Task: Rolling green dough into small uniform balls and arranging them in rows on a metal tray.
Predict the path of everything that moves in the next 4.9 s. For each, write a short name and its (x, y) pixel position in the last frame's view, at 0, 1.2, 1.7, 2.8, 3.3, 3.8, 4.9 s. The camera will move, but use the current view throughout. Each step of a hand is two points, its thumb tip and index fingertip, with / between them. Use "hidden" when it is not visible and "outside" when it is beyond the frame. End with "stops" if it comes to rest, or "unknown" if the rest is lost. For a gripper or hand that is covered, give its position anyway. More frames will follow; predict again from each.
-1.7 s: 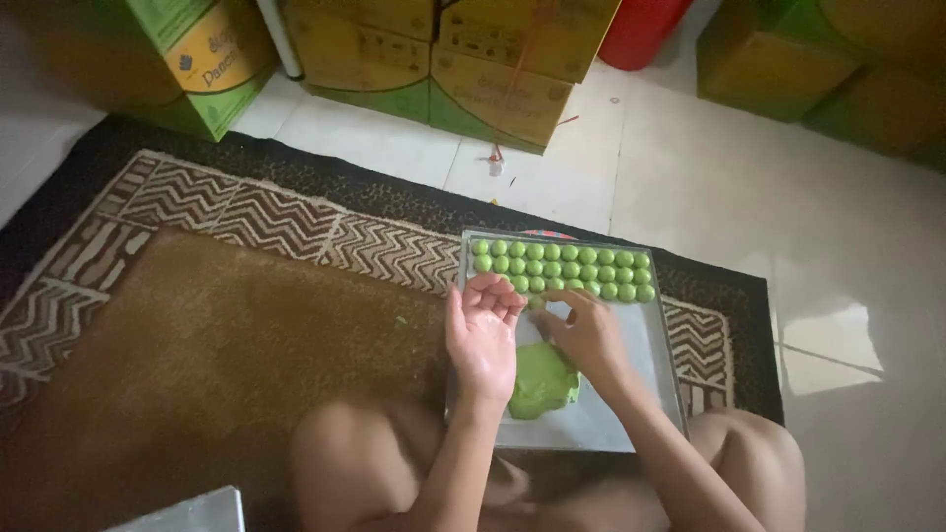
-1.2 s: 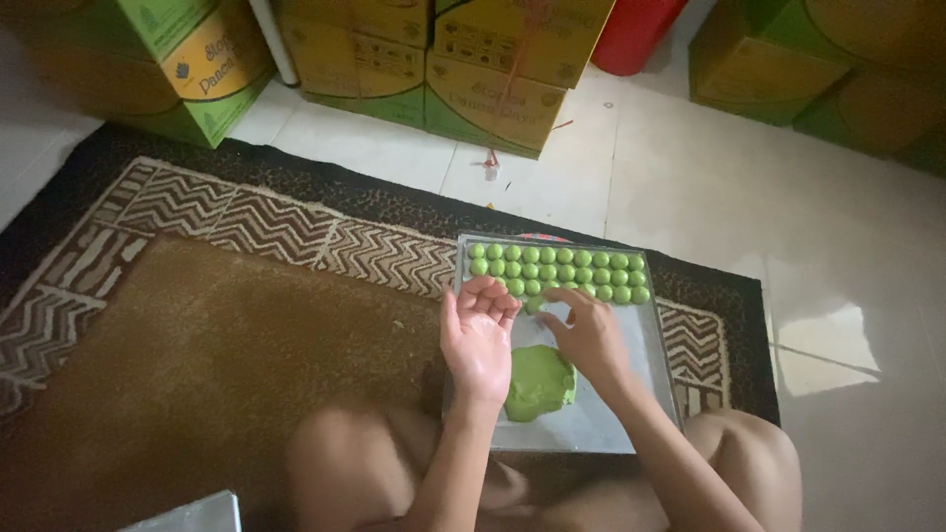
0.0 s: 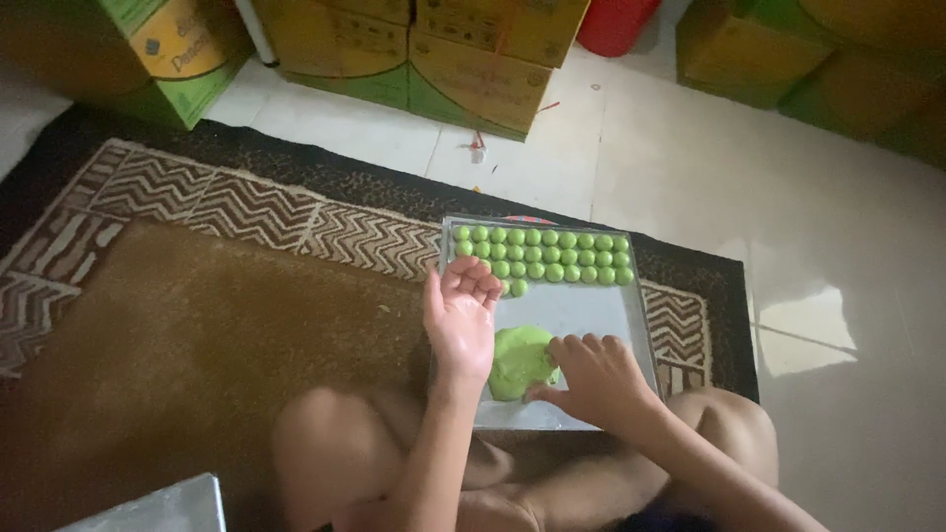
small green dough ball: hidden hidden hidden (542, 341) (514, 324) (488, 309) (494, 317)
left hand: (424, 270)/(467, 258) (427, 271)/(467, 262) (431, 270)/(471, 262) (518, 293)/(567, 281) (488, 268)/(505, 266) (468, 266)/(494, 289) (474, 269)/(501, 286)
right hand: (530, 395)/(563, 358) (528, 391)/(560, 384) (541, 385)/(571, 393) (553, 366)/(550, 348) (567, 361)/(562, 345) (541, 378)/(553, 382) (557, 349)/(554, 376)

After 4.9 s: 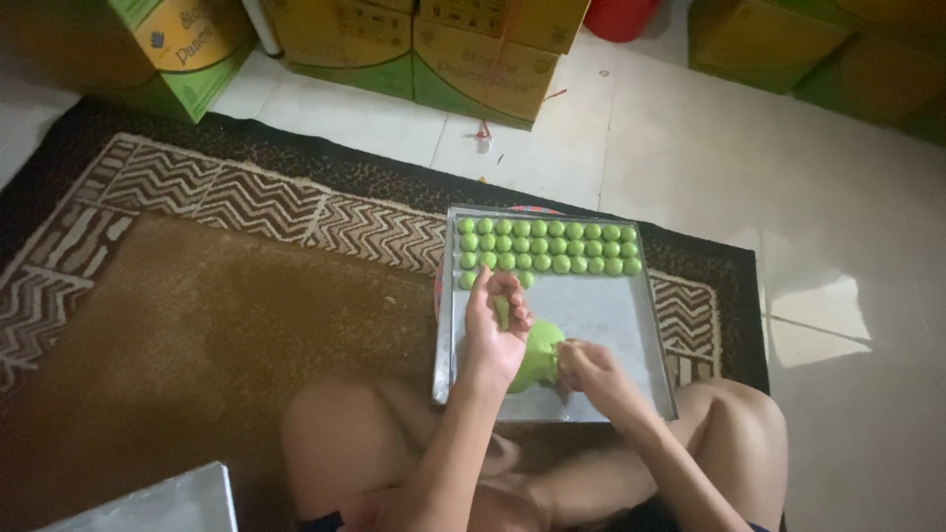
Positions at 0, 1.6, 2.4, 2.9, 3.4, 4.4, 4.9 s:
left hand: (481, 263)/(507, 281) (528, 353)/(529, 277) (514, 306)/(546, 267) (565, 318)/(620, 276) (546, 299)/(581, 262) (538, 307)/(582, 275) (523, 325)/(575, 274)
right hand: (564, 344)/(561, 372) (559, 321)/(541, 261) (528, 383)/(499, 323) (544, 342)/(529, 269) (549, 350)/(531, 293) (538, 335)/(527, 281) (510, 374)/(478, 324)

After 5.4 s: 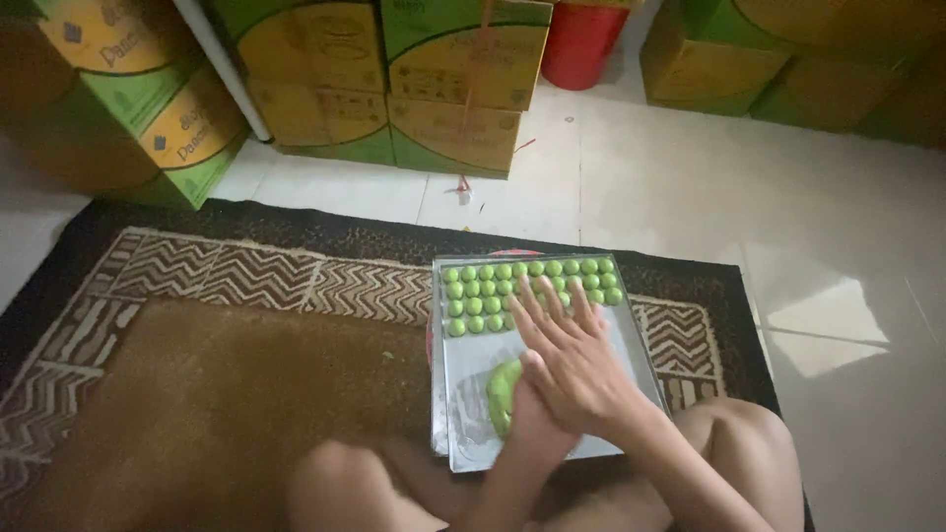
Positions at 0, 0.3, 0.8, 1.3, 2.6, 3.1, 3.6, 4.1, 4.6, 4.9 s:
small green dough ball: hidden hidden hidden hidden hidden hidden (510, 373) (514, 376) (537, 321) (517, 325)
left hand: (527, 347)/(569, 313) (532, 348)/(555, 306) (533, 358)/(556, 307) (511, 350)/(543, 303) (519, 353)/(544, 307) (564, 365)/(542, 315) (475, 326)/(507, 291) (477, 328)/(510, 294) (424, 327)/(451, 298) (427, 323)/(457, 299)
right hand: (522, 359)/(507, 307) (530, 367)/(511, 312) (499, 409)/(472, 365) (498, 386)/(476, 327) (499, 393)/(476, 341) (491, 383)/(464, 334) (529, 390)/(524, 353) (519, 392)/(510, 361) (537, 329)/(537, 313) (526, 328)/(523, 312)

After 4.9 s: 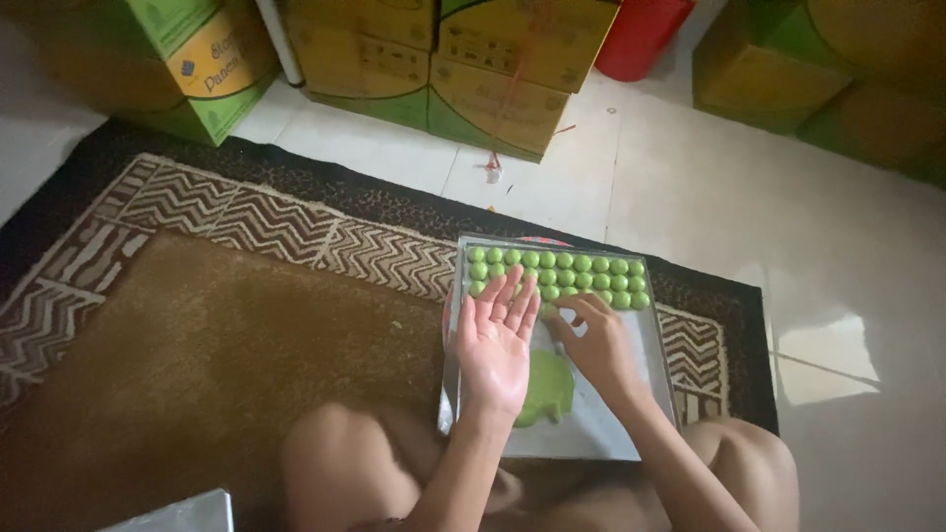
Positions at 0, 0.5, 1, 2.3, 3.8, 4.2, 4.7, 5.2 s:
small green dough ball: hidden hidden hidden hidden hidden (493, 339) (493, 340) (528, 347)
left hand: (461, 295)/(495, 275) (455, 294)/(488, 273) (447, 291)/(479, 271) (470, 293)/(507, 279) (543, 305)/(550, 291) (477, 287)/(493, 278) (476, 289)/(503, 282) (505, 297)/(551, 293)
right hand: (556, 315)/(555, 299) (560, 317)/(560, 299) (582, 375)/(590, 372) (567, 404)/(569, 389) (525, 415)/(550, 358) (543, 407)/(570, 395) (547, 402)/(560, 419) (527, 403)/(537, 347)

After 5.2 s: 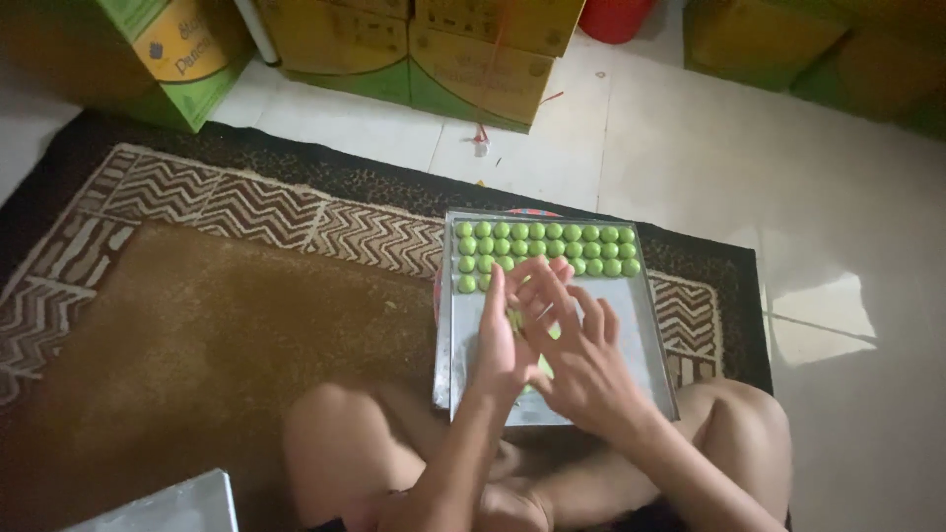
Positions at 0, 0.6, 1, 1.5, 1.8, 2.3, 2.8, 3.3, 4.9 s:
left hand: (489, 271)/(536, 264) (523, 276)/(529, 260) (463, 263)/(490, 273) (463, 263)/(501, 286) (472, 266)/(512, 271) (521, 278)/(529, 264) (527, 284)/(534, 266) (499, 279)/(547, 268) (539, 318)/(587, 281)
right hand: (514, 373)/(524, 318) (545, 342)/(524, 307) (534, 373)/(557, 369) (549, 354)/(551, 381) (543, 338)/(537, 319) (504, 369)/(530, 300) (603, 302)/(521, 315) (559, 342)/(548, 298) (516, 358)/(487, 305)

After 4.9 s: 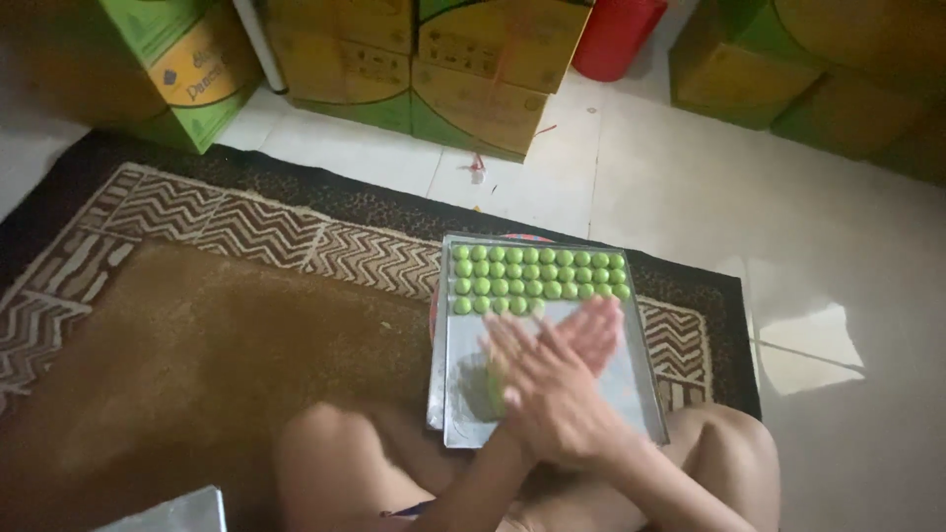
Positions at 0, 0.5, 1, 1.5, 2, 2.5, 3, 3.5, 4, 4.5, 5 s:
small green dough ball: hidden hidden hidden hidden hidden hidden (544, 371) (506, 347) (504, 345) stops
left hand: (541, 337)/(588, 301) (557, 337)/(584, 293) (543, 333)/(575, 293) (572, 369)/(618, 318) (578, 349)/(646, 338) (554, 374)/(543, 336) (522, 315)/(559, 291) (467, 298)/(499, 269) (484, 284)/(521, 292) stops
right hand: (519, 373)/(491, 322) (534, 350)/(519, 290) (535, 372)/(518, 317) (525, 399)/(499, 340) (557, 387)/(539, 330) (524, 414)/(497, 361) (597, 370)/(572, 318) (590, 346)/(597, 326) (528, 409)/(558, 394) (510, 404)/(547, 400) (521, 402)/(547, 412)

